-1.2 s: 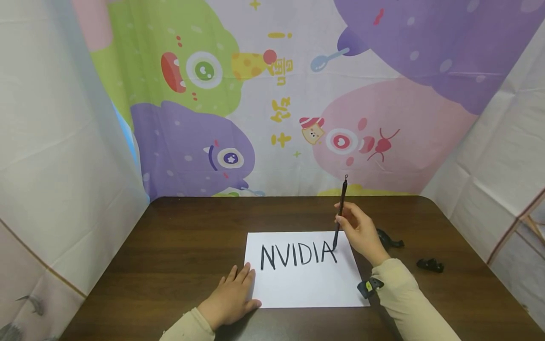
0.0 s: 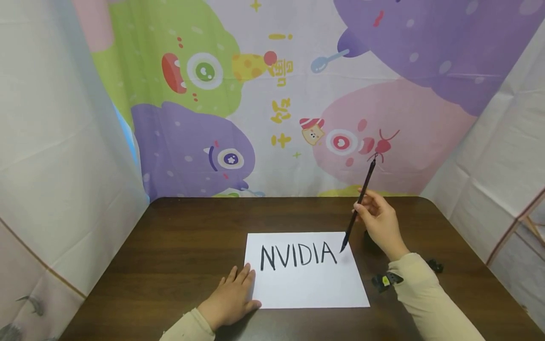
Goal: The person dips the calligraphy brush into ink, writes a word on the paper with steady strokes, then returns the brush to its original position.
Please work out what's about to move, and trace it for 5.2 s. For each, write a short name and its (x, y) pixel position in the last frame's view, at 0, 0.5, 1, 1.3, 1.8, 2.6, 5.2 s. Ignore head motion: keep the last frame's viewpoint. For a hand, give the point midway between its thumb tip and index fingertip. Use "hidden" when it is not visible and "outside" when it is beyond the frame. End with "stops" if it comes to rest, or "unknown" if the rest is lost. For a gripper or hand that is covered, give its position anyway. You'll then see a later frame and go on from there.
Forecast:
dark calligraphy brush: (359, 203) (376, 197) (402, 191) (416, 197) (428, 209) (431, 228) (423, 243)
right hand: (349, 197) (367, 192) (391, 191) (405, 194) (417, 201) (421, 218) (414, 235)

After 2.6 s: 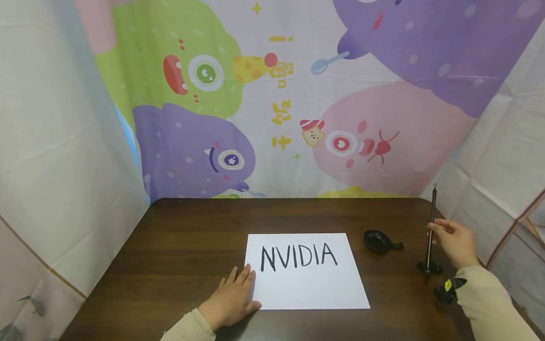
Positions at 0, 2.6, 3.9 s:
dark calligraphy brush: (431, 229) (424, 244) (423, 245)
right hand: (421, 219) (415, 236) (416, 230)

